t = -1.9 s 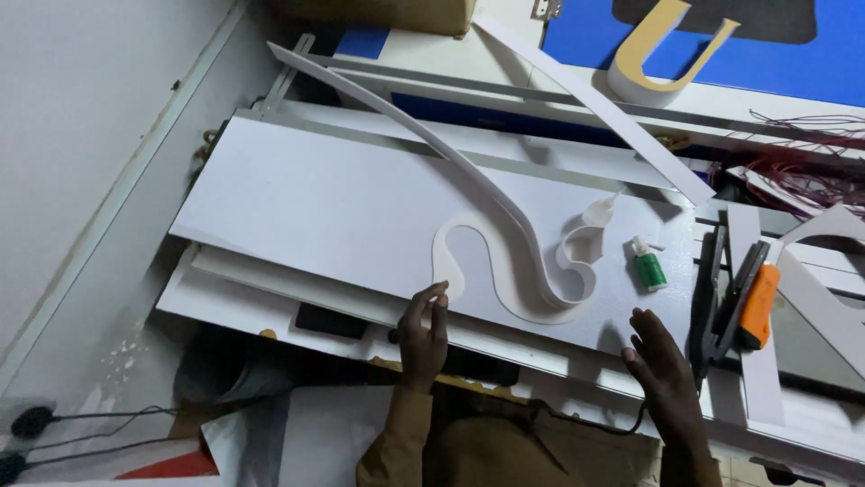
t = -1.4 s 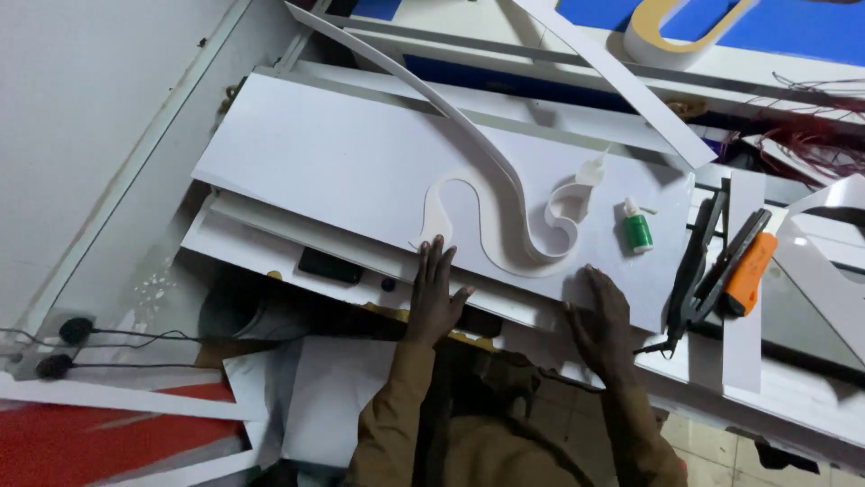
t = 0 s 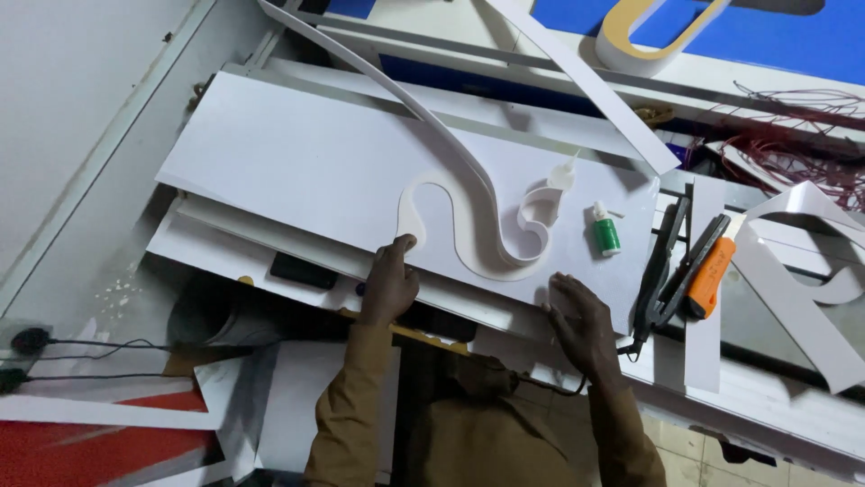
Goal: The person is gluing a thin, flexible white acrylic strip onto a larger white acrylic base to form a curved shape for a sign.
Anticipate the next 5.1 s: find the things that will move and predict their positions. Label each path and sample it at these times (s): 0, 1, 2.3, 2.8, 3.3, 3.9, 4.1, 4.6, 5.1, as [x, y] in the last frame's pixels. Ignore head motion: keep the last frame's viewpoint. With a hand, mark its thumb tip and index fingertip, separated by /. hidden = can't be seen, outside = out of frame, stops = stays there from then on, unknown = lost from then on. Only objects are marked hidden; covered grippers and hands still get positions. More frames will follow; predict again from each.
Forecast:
shorter white acrylic strip: [581, 74] [608, 65] [378, 167] [359, 201] [343, 198] [407, 185] [432, 133] [657, 235] [490, 254]
left hand: [410, 273]/[414, 240] [434, 254]/[438, 239] [467, 205]/[466, 202] [425, 221]/[427, 183] [456, 234]/[450, 196] [435, 212]/[448, 211] [456, 206]/[461, 206] [499, 307]/[502, 276] [364, 246]/[361, 253]
right hand: [543, 306]/[550, 282] [655, 164]/[664, 174] [578, 264]/[577, 234] [564, 298]/[556, 296] [598, 300]/[601, 265] [537, 319]/[540, 306] [536, 302]/[531, 288] [553, 266]/[555, 249] [697, 249]/[691, 251]

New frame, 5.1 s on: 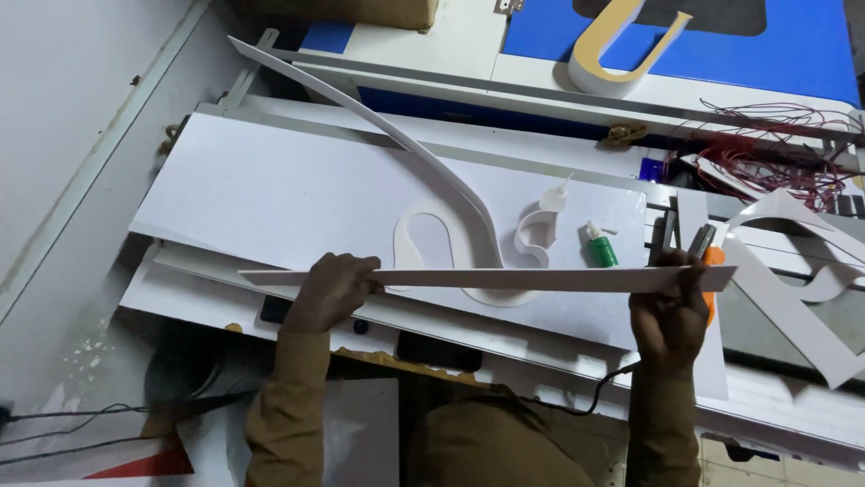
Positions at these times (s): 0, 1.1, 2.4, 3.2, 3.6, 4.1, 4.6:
shorter white acrylic strip: [493, 279] [394, 300] [370, 258] [439, 264] [442, 264] [438, 263] [398, 263]
left hand: [368, 283]/[365, 290] [424, 319]/[444, 275] [383, 252]/[358, 227] [448, 260]/[432, 243] [451, 260]/[432, 237] [458, 282]/[427, 234] [389, 277]/[359, 246]
right hand: [702, 263]/[696, 265] [595, 285]/[597, 271] [559, 333]/[543, 329] [546, 261]/[566, 236] [545, 259]/[562, 233] [548, 262]/[568, 234] [549, 271]/[574, 238]

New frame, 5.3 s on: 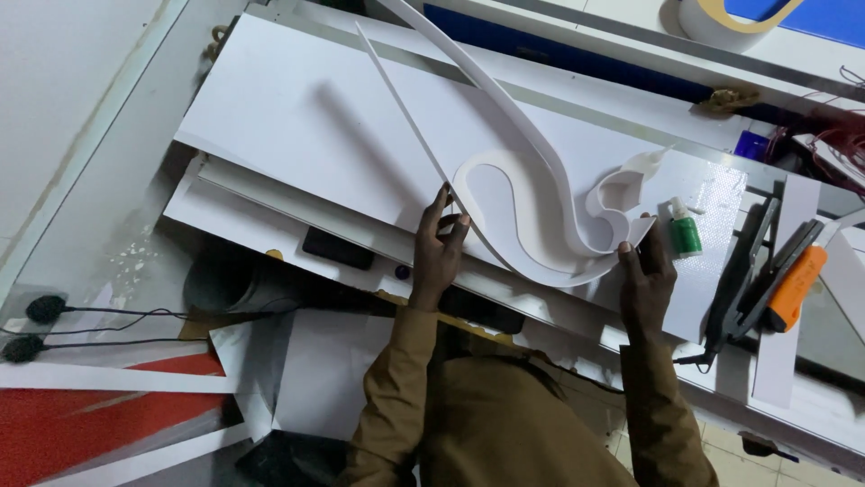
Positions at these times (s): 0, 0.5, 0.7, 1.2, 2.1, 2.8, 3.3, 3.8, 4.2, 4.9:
shorter white acrylic strip: [466, 219] [473, 216] [478, 216] [492, 188] [507, 189] [508, 180] [498, 181] [489, 196] [453, 222] [335, 231]
left hand: [467, 215]/[443, 185] [488, 222]/[452, 189] [494, 222]/[461, 188] [509, 196]/[479, 164] [530, 207]/[508, 177] [553, 258]/[519, 206] [543, 258]/[513, 205] [532, 263]/[493, 207] [533, 254]/[509, 209] [520, 279]/[541, 263]
right hand: [623, 244]/[652, 214] [629, 241]/[654, 212] [628, 238]/[643, 212] [638, 233]/[647, 203] [632, 232]/[642, 202] [628, 231]/[641, 202] [625, 228]/[639, 203] [615, 248]/[651, 214] [634, 265]/[648, 265] [645, 225]/[635, 202]

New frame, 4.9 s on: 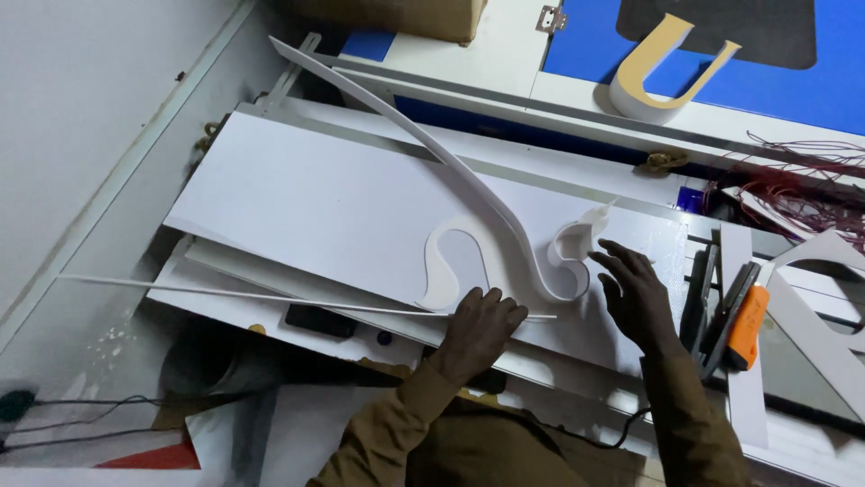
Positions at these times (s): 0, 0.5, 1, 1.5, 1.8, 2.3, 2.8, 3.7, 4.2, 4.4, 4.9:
shorter white acrylic strip: [318, 302] [374, 273] [327, 275] [338, 272] [348, 282] [347, 284] [366, 291] [394, 310] [395, 311] [421, 312] [440, 318]
white S-shaped letter with attached side strip: [508, 260] [480, 256] [473, 223] [471, 219] [471, 221] [471, 222] [541, 260] stops
left hand: [499, 335]/[517, 317] [476, 331]/[497, 319] [453, 307]/[476, 291] [489, 289]/[471, 279] [494, 285]/[478, 281] [483, 282]/[476, 281] [498, 290]/[494, 289] [481, 328]/[494, 292] [485, 332]/[502, 297] [469, 333]/[484, 285] [421, 339]/[420, 289]
right hand: [603, 275]/[591, 256] [550, 301]/[556, 293] [504, 278]/[509, 279] [535, 284]/[542, 261] [540, 282]/[543, 261] [538, 281]/[544, 261] [515, 326]/[531, 290] [529, 323]/[537, 309] [544, 322]/[542, 300] [575, 316]/[573, 296] [629, 315]/[629, 295]

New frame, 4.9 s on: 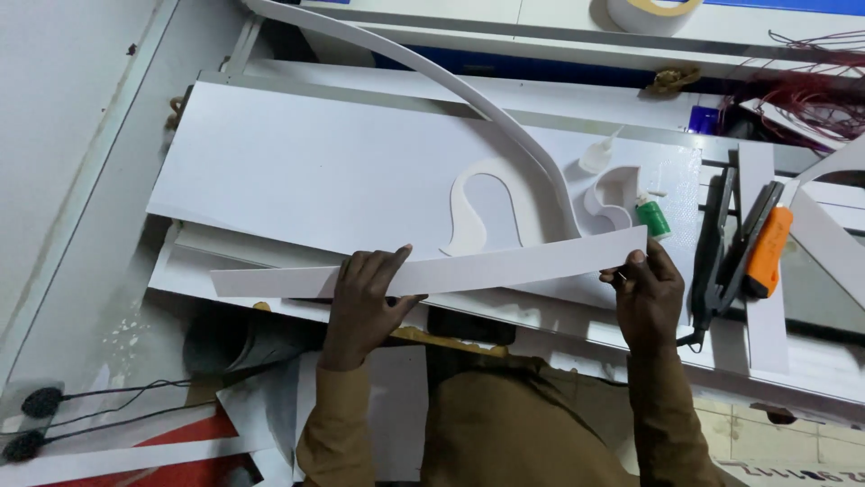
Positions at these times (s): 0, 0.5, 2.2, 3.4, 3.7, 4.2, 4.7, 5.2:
shorter white acrylic strip: [435, 275] [429, 292] [423, 288] hidden hidden hidden hidden hidden
longer white acrylic strip: [128, 461] [128, 461] [128, 461] outside [89, 453] [219, 382] [409, 291] [445, 318]
left hand: [418, 298]/[410, 248] [413, 316]/[399, 271] [418, 283]/[413, 279] outside outside [175, 395]/[137, 358] [431, 317]/[422, 272] [522, 337]/[498, 274]
right hand: [634, 250]/[634, 228] [636, 264]/[631, 245] [542, 310]/[543, 313] [89, 484]/[37, 486] [147, 417]/[120, 410] [189, 358]/[184, 363] [510, 285]/[489, 209] [617, 244]/[600, 195]

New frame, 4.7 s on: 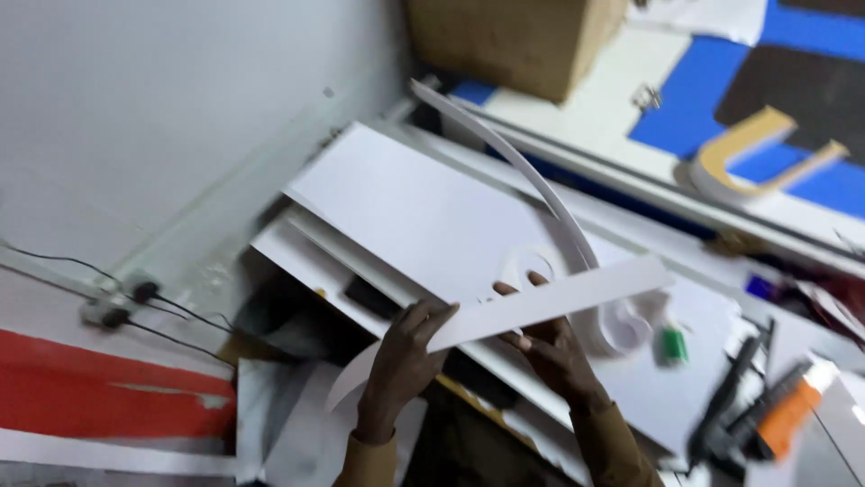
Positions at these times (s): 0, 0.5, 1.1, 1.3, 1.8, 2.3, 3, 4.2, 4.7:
longer white acrylic strip: [439, 331] [481, 363] [417, 283] [436, 259] [496, 265] [497, 294] [468, 257] [413, 244] [386, 243]
white S-shaped letter with attached side strip: [574, 277] [574, 277] [574, 277] [574, 277] [574, 277] [574, 277] [574, 277] [521, 275] [525, 251]
left hand: [450, 345]/[458, 305] [515, 386]/[514, 328] [459, 307]/[501, 268] [480, 274]/[523, 247] [528, 298]/[550, 312] [554, 363]/[572, 346] [594, 404]/[586, 384] [537, 360]/[536, 357] [514, 316]/[507, 316]
right hand: [520, 340]/[526, 281] [624, 351]/[624, 309] [734, 364]/[739, 349] [747, 390]/[792, 383] [776, 416]/[804, 404] [707, 394]/[785, 428] [693, 369]/[701, 343] [564, 335]/[574, 326] [568, 323]/[565, 313]

